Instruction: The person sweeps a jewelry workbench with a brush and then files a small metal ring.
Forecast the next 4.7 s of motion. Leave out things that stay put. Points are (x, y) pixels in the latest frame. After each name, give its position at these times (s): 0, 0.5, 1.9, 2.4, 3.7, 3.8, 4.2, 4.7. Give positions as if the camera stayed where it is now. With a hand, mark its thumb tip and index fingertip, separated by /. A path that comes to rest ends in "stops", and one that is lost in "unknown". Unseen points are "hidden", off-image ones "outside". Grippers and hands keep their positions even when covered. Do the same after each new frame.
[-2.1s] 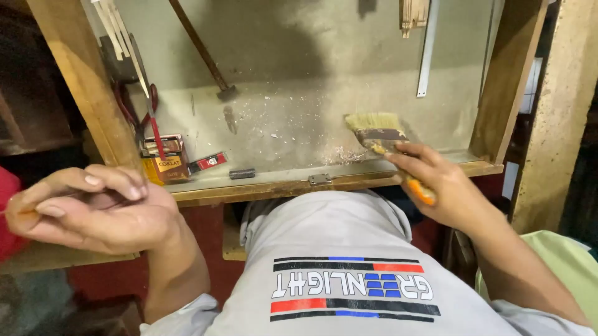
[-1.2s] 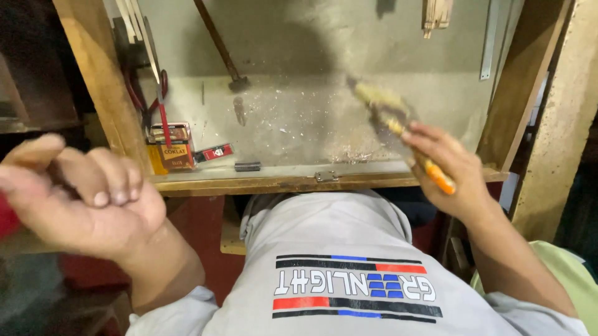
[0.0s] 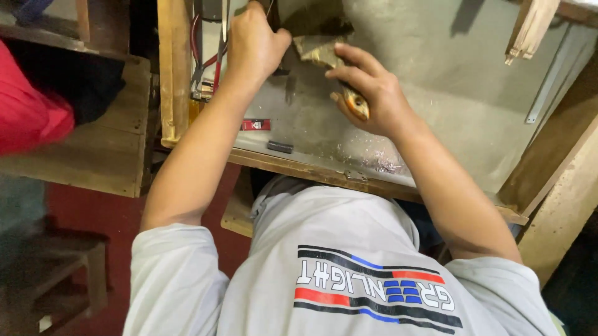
wide paintbrush with orange-tipped handle: (332, 63) (319, 123) (280, 114) (412, 122) (390, 149) (395, 145) (290, 123) (364, 115)
long thin wire-like saw blade: (270, 7) hidden (56, 82) (60, 114) (129, 100) (133, 100) (110, 117) (128, 119)
small wooden-handled hammer: (278, 67) (245, 55) (253, 66) stops
left hand: (275, 33)/(261, 27) (233, 30)/(235, 34) (124, 81)/(151, 90) (125, 109)/(158, 112) (189, 89)/(204, 100) (190, 88)/(205, 100) (159, 99)/(181, 105) (187, 98)/(201, 103)
right hand: (335, 93)/(330, 75) (342, 156)/(329, 145) (296, 135)/(288, 122) (431, 139)/(424, 129) (412, 167)/(397, 159) (417, 166)/(405, 155) (307, 145)/(297, 134) (384, 132)/(380, 118)

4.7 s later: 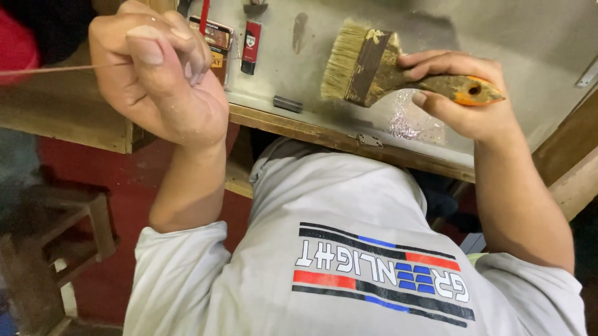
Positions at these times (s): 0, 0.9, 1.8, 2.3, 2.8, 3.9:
wide paintbrush with orange-tipped handle: (391, 73) (415, 110) (488, 87) (524, 99) (506, 131) (502, 83)
long thin wire-like saw blade: (51, 69) (66, 79) hidden hidden (297, 60) (327, 36)
left hand: (142, 37)/(173, 48) (102, 45)/(149, 59) (330, 24)/(296, 39) unknown
right hand: (414, 96)/(411, 78) (435, 135)/(425, 123) (495, 111)/(508, 98) (520, 115)/(530, 112) (508, 145)/(511, 149) (495, 100)/(504, 93)

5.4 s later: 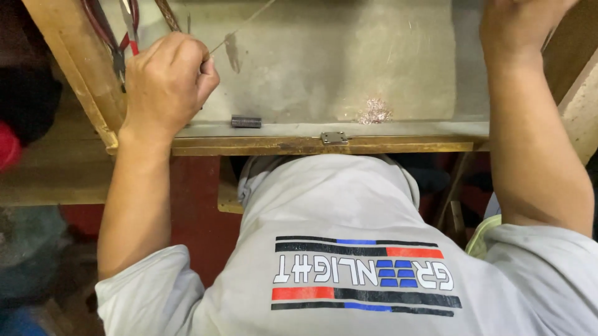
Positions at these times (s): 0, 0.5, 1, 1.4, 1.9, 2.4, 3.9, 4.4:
wide paintbrush with orange-tipped handle: hidden (381, 51) outside outside (395, 103) (400, 86) (338, 84) (419, 54)
long thin wire-like saw blade: (241, 26) (158, 33) (234, 19) (238, 12) (166, 30) (148, 39) (138, 41) (143, 35)
left hand: (197, 59)/(192, 65) (156, 69)/(147, 58) (166, 93)/(165, 84) (161, 97)/(161, 87) (143, 89)/(142, 76) (138, 85)/(137, 74) (135, 80)/(136, 71) (138, 80)/(139, 72)

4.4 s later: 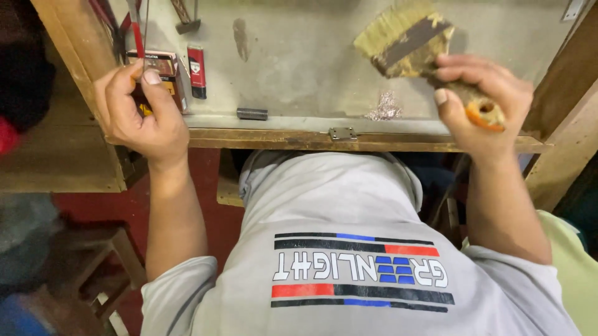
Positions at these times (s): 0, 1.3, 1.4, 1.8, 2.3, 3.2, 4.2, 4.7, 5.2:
wide paintbrush with orange-tipped handle: (425, 56) (366, 100) (364, 98) (483, 104) (477, 94) hidden outside (552, 56) outside
long thin wire-like saw blade: (147, 26) (181, 25) (181, 25) (176, 29) (175, 19) outside (172, 6) outside outside
left hand: (140, 72)/(141, 64) (163, 69)/(164, 60) (162, 70)/(163, 61) (161, 71)/(162, 63) (159, 71)/(159, 62) (154, 70)/(155, 62) (151, 73)/(152, 66) (154, 70)/(155, 63) (160, 73)/(161, 66)
right hand: (442, 93)/(445, 79) (401, 120)/(384, 117) (406, 117)/(392, 117) (523, 125)/(509, 124) (502, 121)/(499, 112) unknown

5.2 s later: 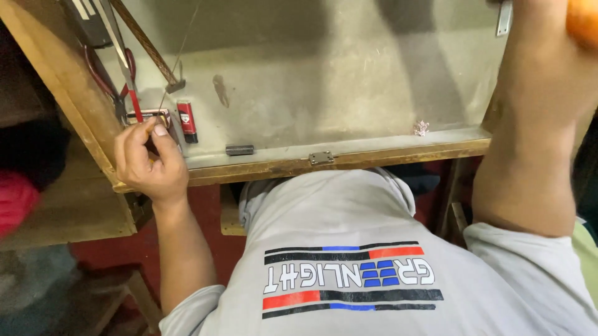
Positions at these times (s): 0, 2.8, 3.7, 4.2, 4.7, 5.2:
wide paintbrush with orange-tipped handle: (583, 21) (482, 89) stops
long thin wire-like saw blade: (178, 58) (274, 61) stops
thin metal ring: hidden hidden (439, 124) (434, 130) (431, 134) (409, 116)
right hand: outside/(527, 13) (590, 129)/(574, 130) (432, 136)/(436, 122) (437, 145)/(442, 131) (437, 141)/(440, 131) (425, 106)/(427, 97)

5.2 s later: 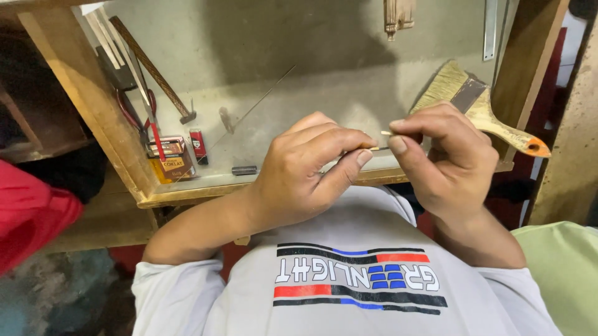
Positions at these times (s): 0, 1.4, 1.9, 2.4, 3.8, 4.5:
thin metal ring: (376, 146) (276, 122) (310, 132) (354, 85) (390, 33) (389, 34)
left hand: (367, 154)/(372, 145) (266, 135)/(270, 129) (299, 143)/(301, 137) (339, 99)/(343, 100) (386, 35)/(371, 42) (383, 35)/(376, 43)
right hand: (394, 135)/(397, 126) (507, 94)/(521, 89) unknown

